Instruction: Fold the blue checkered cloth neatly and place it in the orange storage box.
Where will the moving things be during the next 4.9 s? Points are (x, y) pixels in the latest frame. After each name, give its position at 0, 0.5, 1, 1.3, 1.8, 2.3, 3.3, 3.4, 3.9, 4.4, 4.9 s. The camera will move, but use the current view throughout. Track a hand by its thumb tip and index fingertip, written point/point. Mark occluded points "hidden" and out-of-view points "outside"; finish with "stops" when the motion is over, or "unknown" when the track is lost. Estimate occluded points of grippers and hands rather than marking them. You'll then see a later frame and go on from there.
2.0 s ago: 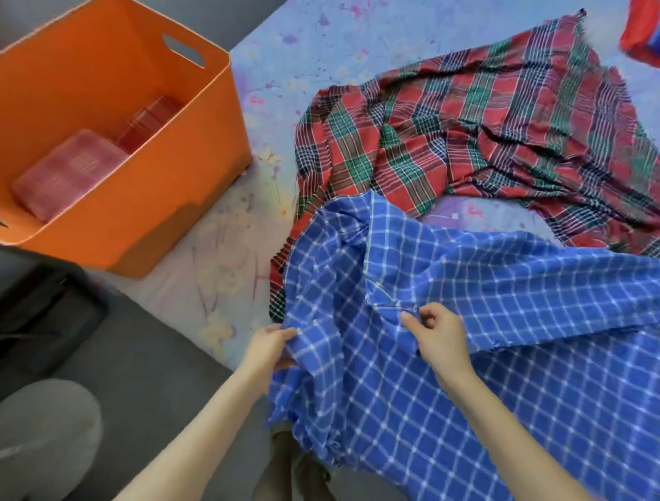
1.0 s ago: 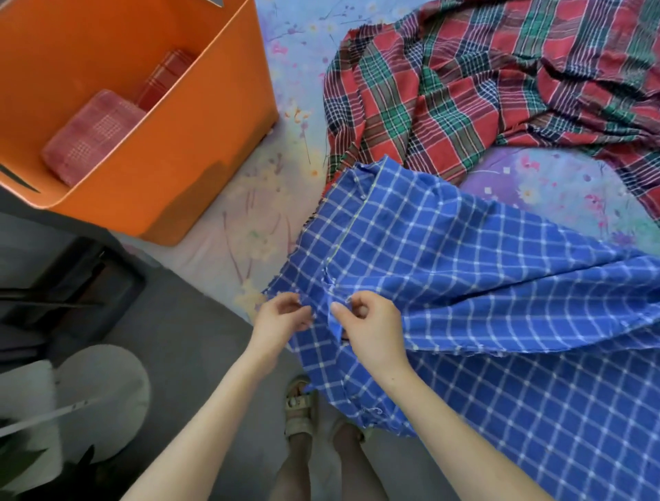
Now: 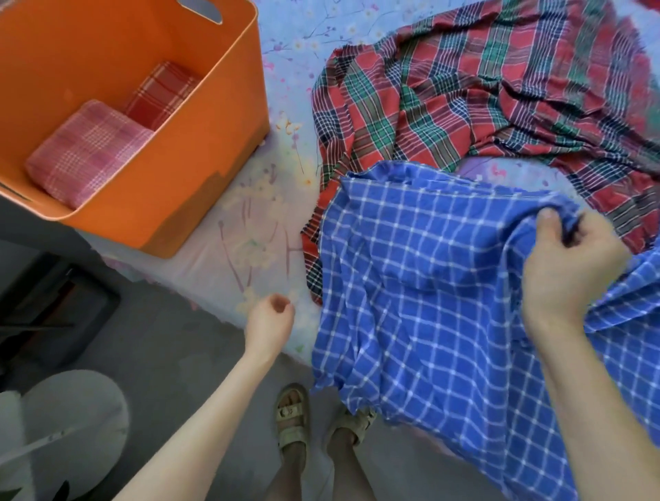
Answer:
blue checkered cloth: (474, 320) (529, 336) (491, 344) (472, 345) (448, 353) (498, 344) outside outside hidden hidden hidden
left hand: (289, 303)/(292, 308) (342, 333)/(340, 328) (291, 364)/(287, 350) (247, 360)/(241, 372) (254, 370)/(255, 373) (302, 296)/(300, 305) outside/(648, 204) outside unknown
right hand: (547, 208)/(550, 247) (457, 259)/(465, 282) (387, 289)/(389, 310) (289, 349)/(285, 353) (254, 373)/(255, 374) (361, 315)/(364, 327) unknown

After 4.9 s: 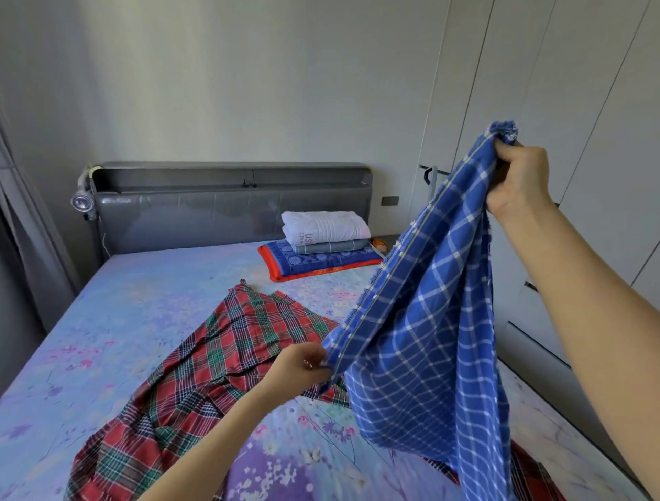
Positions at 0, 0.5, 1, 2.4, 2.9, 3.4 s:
blue checkered cloth: (433, 341) (451, 349) (451, 358) (421, 322) (356, 161) (295, 101)
left hand: (329, 368)/(327, 370) (345, 374)/(353, 372) (343, 382)/(336, 405) (256, 231)/(253, 227) outside outside
right hand: (484, 145)/(484, 139) (507, 155)/(508, 148) (513, 167)/(513, 162) (559, 196)/(548, 191) (577, 6)/(569, 15) outside

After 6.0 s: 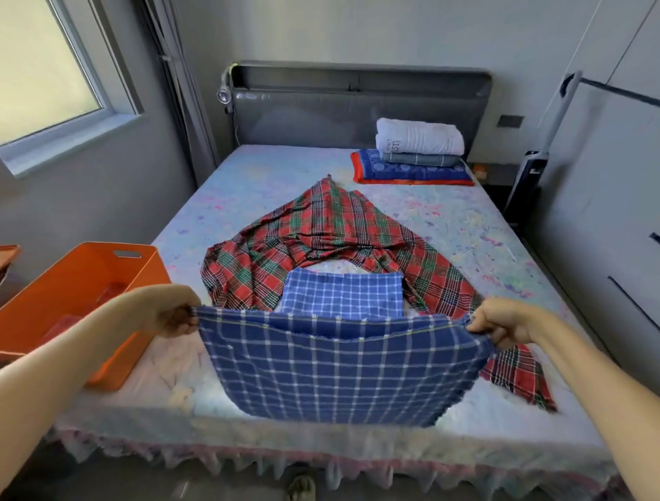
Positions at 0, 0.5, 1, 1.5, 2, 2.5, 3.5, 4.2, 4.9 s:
blue checkered cloth: (345, 356) (338, 323) (340, 309) (341, 313) (343, 341) (343, 335) (342, 298) (335, 348) (332, 343)
left hand: (195, 311)/(195, 320) (273, 264)/(271, 259) (288, 261)/(287, 262) (299, 271)/(292, 267) (286, 348)/(276, 344) (270, 385)/(267, 393) (289, 275)/(279, 282) (265, 342)/(254, 342) (352, 323)/(347, 311)
right hand: (475, 330)/(484, 323) (424, 267)/(422, 268) (405, 269)/(407, 270) (384, 273)/(390, 265) (379, 355)/(387, 352) (403, 393)/(407, 395) (395, 276)/(407, 288) (387, 382)/(391, 386) (382, 345)/(384, 323)

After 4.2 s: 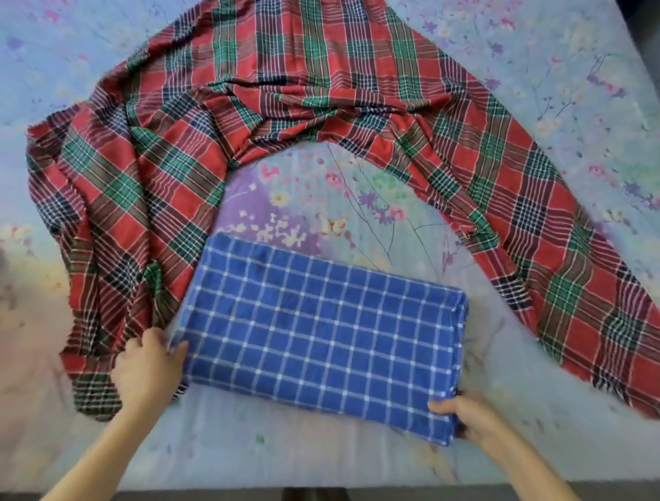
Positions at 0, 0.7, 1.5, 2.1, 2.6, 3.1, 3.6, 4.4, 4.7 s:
blue checkered cloth: (322, 336) (315, 337) (270, 318) (272, 326) (219, 307) (225, 315) (199, 335) outside outside
left hand: (183, 348)/(159, 351) (354, 304)/(343, 273) (285, 350)/(266, 330) (276, 355)/(288, 333) (173, 356)/(161, 348) (183, 360)/(220, 375) (106, 370)/(118, 377) outside outside
right hand: (420, 412)/(423, 402) (421, 365)/(424, 312) (300, 313)/(311, 288) (308, 318)/(321, 307) (187, 332)/(192, 311) (244, 280)/(285, 263) (256, 336)/(273, 314) outside outside

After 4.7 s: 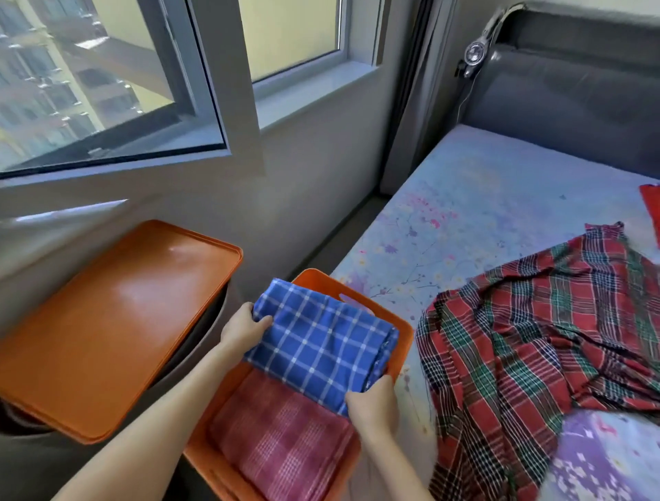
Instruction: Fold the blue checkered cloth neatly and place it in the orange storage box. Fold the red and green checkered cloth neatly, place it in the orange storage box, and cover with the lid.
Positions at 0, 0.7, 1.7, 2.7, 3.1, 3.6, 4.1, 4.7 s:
blue checkered cloth: (320, 344) (337, 353) (317, 345) stops
red and green checkered cloth: (562, 336) (562, 336) (562, 336) (619, 355) outside outside outside outside
left hand: (272, 315)/(262, 316) (307, 348)/(323, 324) (440, 335)/(430, 343) outside outside unknown
right hand: (356, 393)/(374, 378) (361, 379)/(367, 350) (478, 425)/(471, 414) outside outside unknown

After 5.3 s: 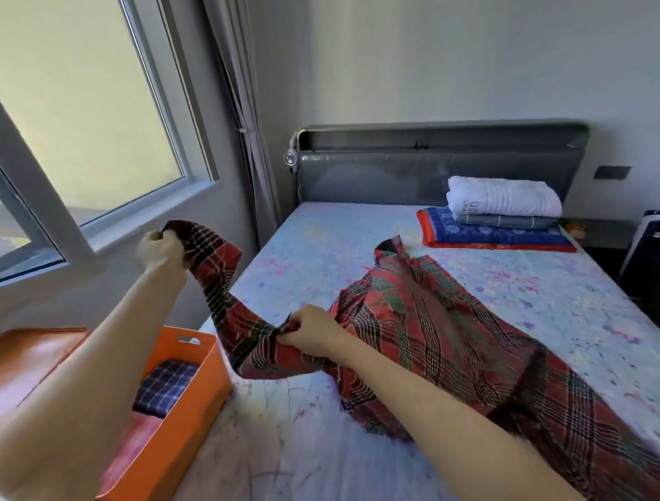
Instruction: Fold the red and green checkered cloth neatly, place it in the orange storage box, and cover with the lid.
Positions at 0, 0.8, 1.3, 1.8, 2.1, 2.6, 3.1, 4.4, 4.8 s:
red and green checkered cloth: (423, 341) (422, 372) (463, 363) (490, 364) (545, 365) (476, 383) (431, 365) (401, 385) (411, 390)
left hand: (170, 228)/(178, 228) (349, 324)/(351, 323) (502, 437)/(507, 433) (546, 438)/(545, 438) outside (478, 335)/(499, 353) (431, 364)/(432, 362) (392, 420)/(395, 423) (406, 392)/(390, 391)
right hand: (278, 338)/(301, 342) (514, 467)/(513, 475) outside outside outside (552, 360)/(520, 337) (462, 377)/(437, 365) (469, 373)/(467, 383) (457, 389)/(452, 391)

